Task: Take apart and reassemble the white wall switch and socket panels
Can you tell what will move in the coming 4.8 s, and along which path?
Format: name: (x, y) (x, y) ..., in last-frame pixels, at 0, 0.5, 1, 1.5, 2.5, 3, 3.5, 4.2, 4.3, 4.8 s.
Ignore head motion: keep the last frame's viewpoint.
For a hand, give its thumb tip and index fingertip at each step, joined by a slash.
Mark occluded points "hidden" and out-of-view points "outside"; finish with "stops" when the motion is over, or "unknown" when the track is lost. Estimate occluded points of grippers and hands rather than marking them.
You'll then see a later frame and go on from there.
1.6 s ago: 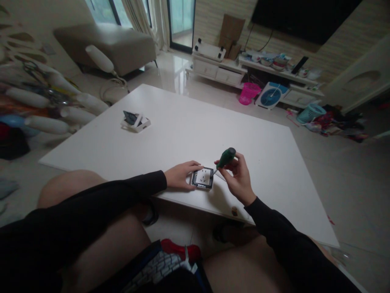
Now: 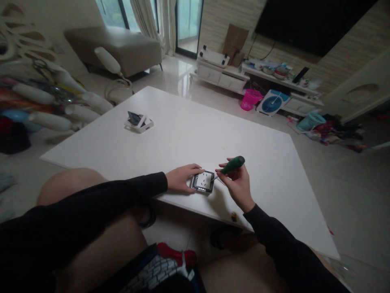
right hand: (217, 173)/(227, 161) (214, 175)/(222, 166) (215, 175)/(221, 165) (214, 175)/(221, 165) (216, 173)/(220, 166) (216, 172)/(221, 165) (215, 173)/(222, 166) (217, 173)/(221, 164) stops

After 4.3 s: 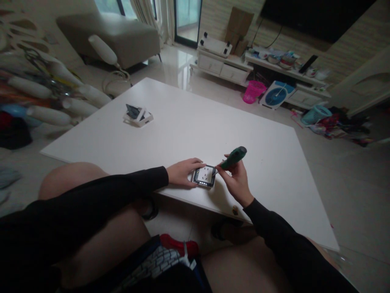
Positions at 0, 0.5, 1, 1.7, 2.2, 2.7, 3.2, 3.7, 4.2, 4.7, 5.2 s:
green-handled screwdriver: (232, 160) (230, 158) (237, 156) (214, 181) (212, 183) (211, 186) (209, 188) (205, 185) stops
right hand: (218, 167)/(223, 158) (218, 167)/(221, 157) (227, 165)/(227, 158) (220, 180)/(214, 177) (218, 181)/(214, 177) (218, 185)/(213, 181) (214, 184)/(215, 181) (213, 183)/(214, 182) stops

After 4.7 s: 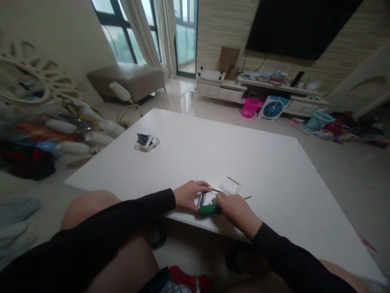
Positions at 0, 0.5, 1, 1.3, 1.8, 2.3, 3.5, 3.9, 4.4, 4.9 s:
green-handled screwdriver: (211, 209) (210, 207) (210, 205) (210, 206) (208, 205) (208, 206) (217, 192) (232, 178) (240, 163) (249, 169)
right hand: (221, 202)/(219, 203) (221, 201)/(218, 201) (221, 201)/(218, 201) (221, 201)/(218, 201) (218, 205)/(216, 201) (218, 208)/(216, 203) (225, 195)/(225, 194) (235, 184)/(235, 187) (237, 168)/(237, 166) (239, 173)/(245, 165)

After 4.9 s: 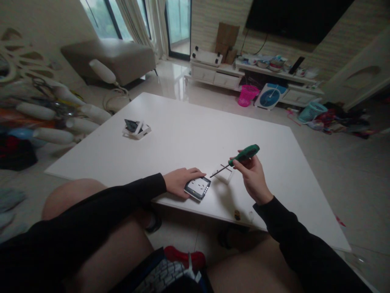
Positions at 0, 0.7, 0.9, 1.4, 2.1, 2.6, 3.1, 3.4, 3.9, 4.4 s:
green-handled screwdriver: (243, 155) (234, 163) (231, 165) (229, 165) (229, 166) (226, 169) (228, 168) (226, 168) (225, 168) (227, 172)
right hand: (232, 160)/(238, 152) (226, 166)/(231, 160) (223, 169)/(227, 162) (221, 170)/(226, 163) (221, 171)/(225, 164) (217, 176)/(222, 170) (219, 175)/(221, 160) (214, 176)/(220, 162) (214, 177)/(218, 166) (210, 177)/(215, 169)

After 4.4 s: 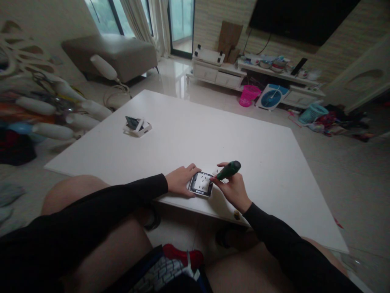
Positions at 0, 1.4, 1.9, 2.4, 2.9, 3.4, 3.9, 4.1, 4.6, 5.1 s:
right hand: (211, 177)/(216, 168) (211, 177)/(210, 179) (213, 173)/(215, 166) (215, 176)/(215, 165) (213, 176)/(220, 161) (214, 177)/(219, 162) (217, 175)/(220, 166) (214, 176)/(223, 162) (216, 175)/(222, 162) (218, 173)/(222, 162)

